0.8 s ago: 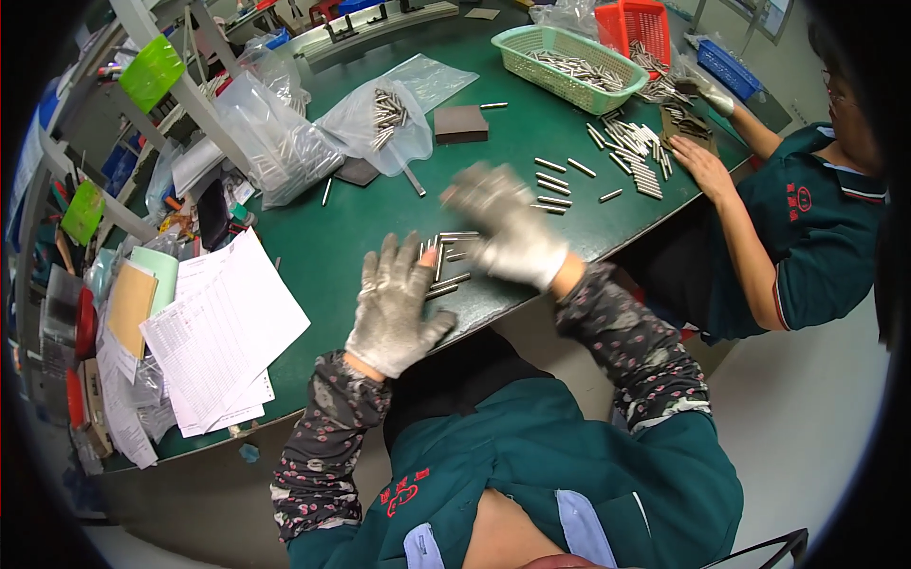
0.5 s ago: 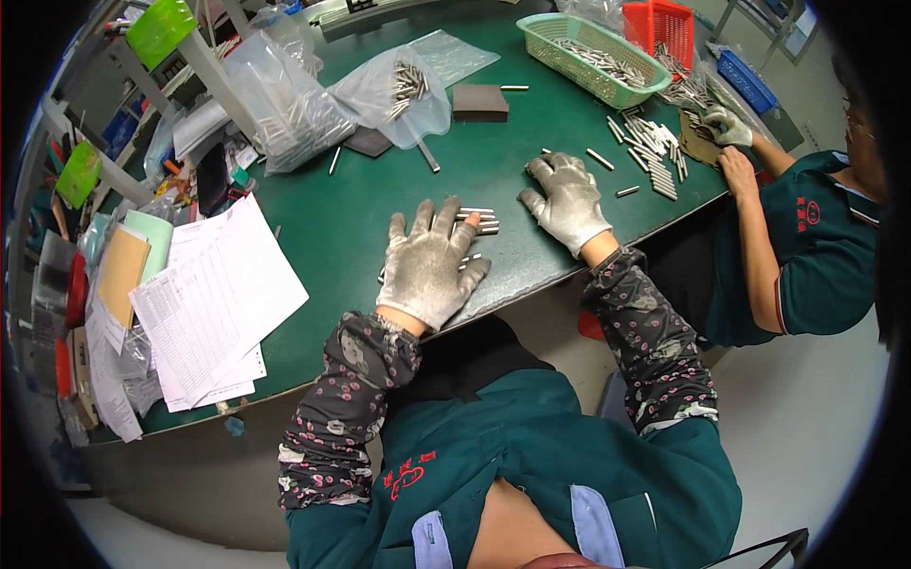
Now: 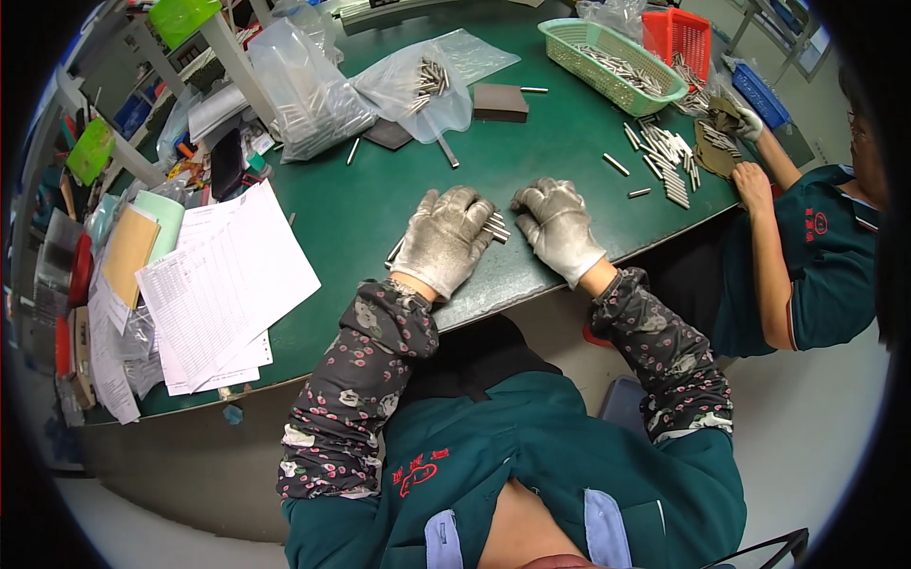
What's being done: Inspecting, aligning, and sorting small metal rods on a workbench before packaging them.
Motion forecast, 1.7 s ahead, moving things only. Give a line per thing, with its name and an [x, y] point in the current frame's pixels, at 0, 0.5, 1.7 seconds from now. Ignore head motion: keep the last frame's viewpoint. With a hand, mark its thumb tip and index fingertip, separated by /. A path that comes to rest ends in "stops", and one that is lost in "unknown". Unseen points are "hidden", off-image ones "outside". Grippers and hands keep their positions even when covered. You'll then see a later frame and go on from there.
bunch of small metal rods: [467, 235] [431, 262] [417, 259]
small handful of metal rods: [535, 204] [486, 244] [539, 227]
left hand: [485, 233]/[483, 208] [434, 272]/[443, 239] [477, 247]/[462, 229]
right hand: [522, 218]/[519, 202] [498, 242]/[488, 219] [549, 237]/[543, 229]

